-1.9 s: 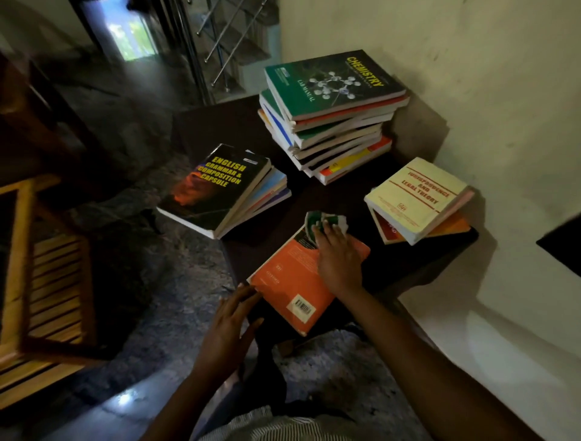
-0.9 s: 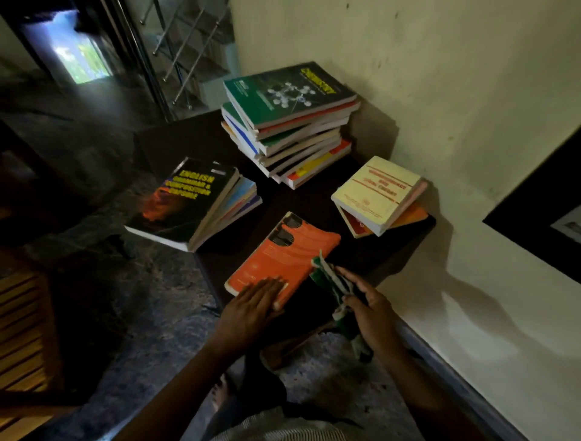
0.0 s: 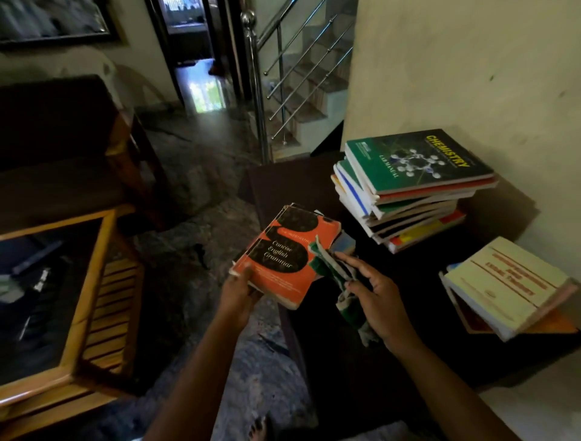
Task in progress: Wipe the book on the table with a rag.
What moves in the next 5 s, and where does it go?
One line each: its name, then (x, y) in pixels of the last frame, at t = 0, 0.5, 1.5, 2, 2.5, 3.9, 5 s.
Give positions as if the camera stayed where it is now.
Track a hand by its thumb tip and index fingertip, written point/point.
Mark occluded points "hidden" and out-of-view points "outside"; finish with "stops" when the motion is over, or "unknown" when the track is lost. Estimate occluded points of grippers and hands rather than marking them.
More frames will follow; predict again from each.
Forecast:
green and white rag: (341, 284) (362, 312) (550, 385) (433, 315) (358, 357) (350, 328) (434, 401)
orange and black Concise English Grammar book: (286, 255) (308, 262) stops
cream Jurisprudence and Legal Theory book: (507, 285) (507, 285) (478, 288) (390, 364) (402, 356) (374, 343) (369, 340)
left hand: (250, 264)/(256, 265) (279, 322)/(298, 331) (446, 305)/(437, 300) (346, 369)/(353, 369) (322, 349)/(353, 363) (322, 388)/(320, 360) (378, 396)/(366, 368)
right hand: (344, 281)/(333, 256) (365, 308)/(355, 282) (555, 382)/(563, 346) (440, 327)/(435, 297) (360, 404)/(344, 369) (358, 371)/(339, 338) (436, 399)/(424, 365)

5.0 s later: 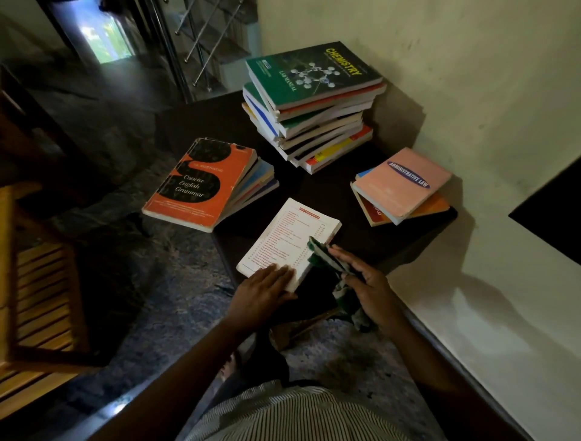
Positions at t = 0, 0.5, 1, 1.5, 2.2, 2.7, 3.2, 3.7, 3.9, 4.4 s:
green and white rag: (338, 275) (312, 218) (259, 206) (357, 245) (427, 265) (330, 208) (276, 255) (367, 226) (371, 235) (303, 210)
cream Jurisprudence and Legal Theory book: (289, 246) (255, 202) (196, 183) (190, 185) stops
pink Administrative Law book: (402, 184) (402, 184) (402, 184) (402, 184) (390, 189) (309, 259) (321, 248) (313, 206) (303, 223) (294, 259)
left hand: (294, 283)/(287, 267) (210, 208)/(219, 207) (152, 212)/(158, 215) (287, 222)/(298, 228) (367, 203)/(356, 200) (283, 266)/(289, 265) (256, 258)/(290, 261) (295, 201)/(301, 198) (295, 261)/(310, 232) (283, 308)/(287, 275)
right hand: (340, 274)/(328, 250) (314, 214)/(303, 190) (261, 202)/(242, 178) (361, 241)/(355, 216) (429, 266)/(431, 236) (339, 224)/(330, 201) (280, 287)/(267, 270) (369, 222)/(379, 193) (374, 234)/(384, 207) (304, 234)/(298, 203)

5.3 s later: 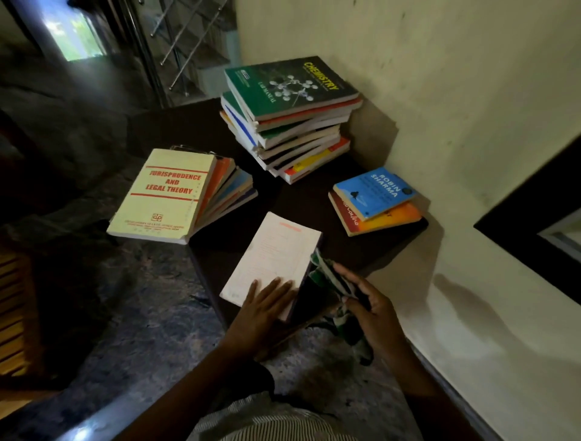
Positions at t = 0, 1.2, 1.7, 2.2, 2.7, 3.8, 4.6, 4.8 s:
green and white rag: (337, 296) (248, 235) (384, 253) (400, 242) (377, 221) (254, 276) (323, 244) (296, 232)
pink Administrative Law book: (272, 264) (173, 199) stops
blue Robin Sharma book: (375, 192) (375, 192) (375, 192) (374, 193) (355, 203) (295, 261) (281, 267) (277, 271)
left hand: (289, 321)/(295, 288) (174, 278)/(181, 277) (341, 205)/(340, 212) (357, 200)/(338, 185) (331, 209)/(332, 203) (241, 259)/(275, 267) (281, 311)/(287, 289) (265, 300)/(261, 271)
right hand: (339, 296)/(333, 270) (250, 234)/(232, 206) (387, 252)/(387, 222) (402, 249)/(399, 219) (376, 223)/(373, 194) (267, 299)/(247, 276) (326, 242)/(322, 215) (300, 242)/(297, 213)

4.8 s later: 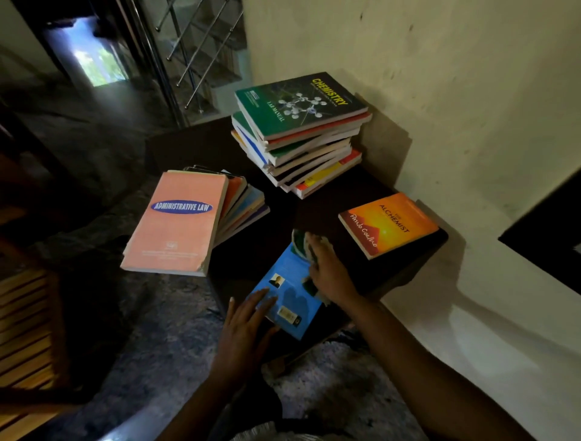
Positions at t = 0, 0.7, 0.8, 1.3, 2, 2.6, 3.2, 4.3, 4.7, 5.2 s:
green and white rag: (309, 249) (352, 319) (363, 318) (319, 261) (241, 254) (386, 276) (434, 283) (281, 280) (337, 275) (367, 279)
blue Robin Sharma book: (290, 289) (292, 284) (293, 283) (274, 248) (176, 215) (164, 216) stops
orange The Alchemist book: (389, 224) (389, 224) (389, 224) (389, 224) (389, 224) (389, 224) (402, 218) (320, 273) (317, 265) (310, 272)
left hand: (278, 321)/(274, 291) (306, 338)/(302, 300) (305, 340)/(308, 302) (227, 248)/(239, 249) (118, 259)/(135, 250) (322, 233)/(322, 239) (376, 224)/(369, 224) (255, 283)/(284, 289) (289, 263)/(289, 261) (291, 320)/(297, 298)
right hand: (312, 260)/(309, 230) (358, 323)/(348, 290) (367, 319)/(361, 291) (320, 263)/(308, 232) (250, 257)/(231, 228) (389, 273)/(387, 247) (436, 286)/(439, 256) (289, 307)/(274, 283) (343, 273)/(341, 247) (372, 274)/(373, 248)

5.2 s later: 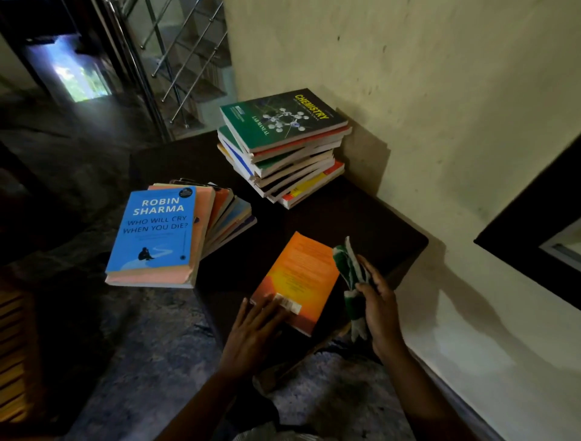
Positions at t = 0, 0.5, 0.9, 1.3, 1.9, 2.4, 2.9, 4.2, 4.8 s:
green and white rag: (352, 285) (303, 238) (266, 307) (358, 297) (354, 311) (284, 257) (233, 268) (83, 313) outside
orange The Alchemist book: (298, 281) (298, 288) (298, 279) (303, 275) (298, 280) (199, 199) (173, 232) (176, 208) (176, 208)
left hand: (280, 330)/(286, 307) (258, 317)/(249, 296) (258, 324)/(248, 296) (309, 322)/(296, 274) (308, 322)/(310, 299) (142, 233)/(153, 219) (118, 283)/(104, 274) outside/(15, 381) outside
right hand: (357, 279)/(357, 254) (308, 262)/(299, 244) (284, 329)/(265, 312) (369, 304)/(360, 278) (365, 309)/(357, 284) (294, 256)/(278, 229) (240, 263)/(223, 241) (101, 310)/(56, 294) outside

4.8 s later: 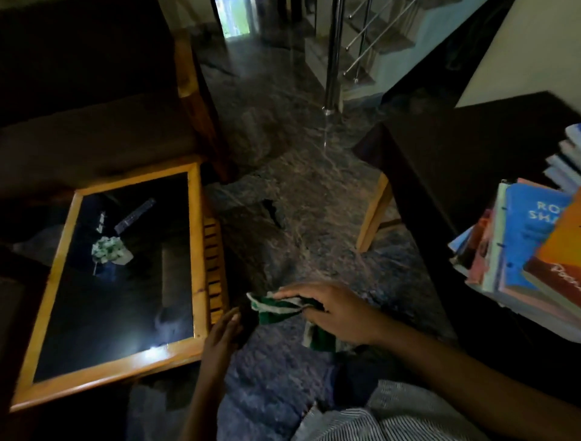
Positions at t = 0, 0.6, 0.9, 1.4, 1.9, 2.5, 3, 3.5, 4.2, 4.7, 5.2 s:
green and white rag: (292, 312) (440, 114) (541, 90) outside outside (465, 79) (496, 129) (460, 117) (414, 110) (434, 68) (459, 101)
green Chemistry lab manual: outside outside outside outside outside (444, 144) (443, 147) (447, 139) (450, 148) (498, 87) (445, 124)
left hand: (239, 321)/(244, 310) (414, 117)/(416, 115) (540, 81)/(550, 83) outside outside (446, 110)/(451, 120) (445, 108)/(439, 123) (446, 105)/(440, 112) (434, 115)/(439, 125) (447, 79)/(461, 79) (406, 113)/(422, 115)
right hand: (302, 308)/(270, 293) (449, 123)/(447, 91) (544, 112)/(563, 64) outside outside (458, 91)/(485, 64) (479, 131)/(502, 131) (463, 127)/(486, 112) (399, 118)/(417, 108) (429, 75)/(457, 54) (446, 110)/(477, 94)

